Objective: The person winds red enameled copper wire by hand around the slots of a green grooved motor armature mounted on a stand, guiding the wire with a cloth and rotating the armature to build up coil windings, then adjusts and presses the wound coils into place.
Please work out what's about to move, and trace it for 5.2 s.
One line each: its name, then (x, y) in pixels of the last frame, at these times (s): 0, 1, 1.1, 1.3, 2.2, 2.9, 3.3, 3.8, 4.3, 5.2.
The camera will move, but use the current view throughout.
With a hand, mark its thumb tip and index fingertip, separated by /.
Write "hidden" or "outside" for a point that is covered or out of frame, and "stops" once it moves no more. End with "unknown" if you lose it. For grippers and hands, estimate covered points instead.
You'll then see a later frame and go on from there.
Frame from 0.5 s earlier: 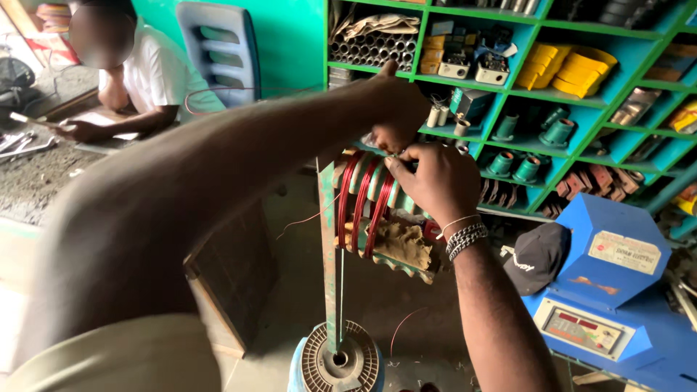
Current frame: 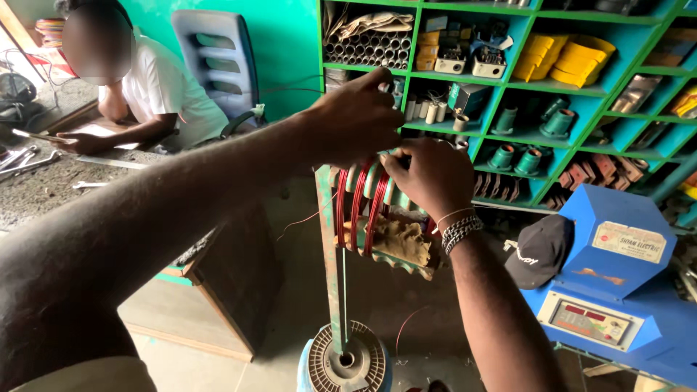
tan cloth rag: (396, 236) (396, 236) (396, 236) (396, 236) (490, 212) hidden hidden hidden hidden hidden
left hand: (365, 151)/(389, 144) (368, 155)/(376, 152) (369, 153)/(378, 153) (368, 152)/(378, 152) (370, 159)/(382, 157) (381, 157)/(392, 154) (379, 159)/(392, 153) (377, 159)/(387, 157) (381, 159)/(390, 155) (361, 188)/(370, 162)
right hand: (383, 159)/(399, 166) (375, 161)/(390, 166) (386, 150)/(390, 156) (432, 139)/(421, 134) (483, 204)/(472, 194) (435, 164)/(410, 160) (441, 159)/(411, 158) (449, 152)/(413, 155) (396, 184)/(398, 182) (396, 192)/(401, 190)

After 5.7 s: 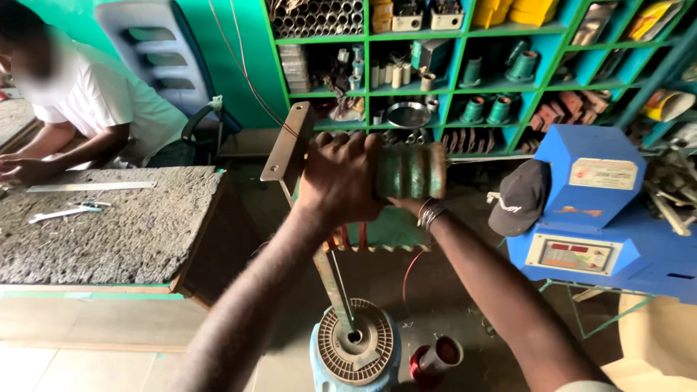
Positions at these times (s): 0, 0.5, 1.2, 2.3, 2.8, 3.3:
red enameled copper wire: (363, 231) (384, 250) (372, 247) (370, 221) hidden hidden
left hand: (386, 192)/(375, 142) (380, 179)/(383, 133) (384, 196)/(387, 144) (392, 169)/(381, 134) (374, 147)/(360, 112) (382, 146)/(368, 117)
right hand: (387, 168)/(391, 165) (376, 278)/(379, 272) (397, 152)/(396, 152) (452, 149)/(460, 152) unknown

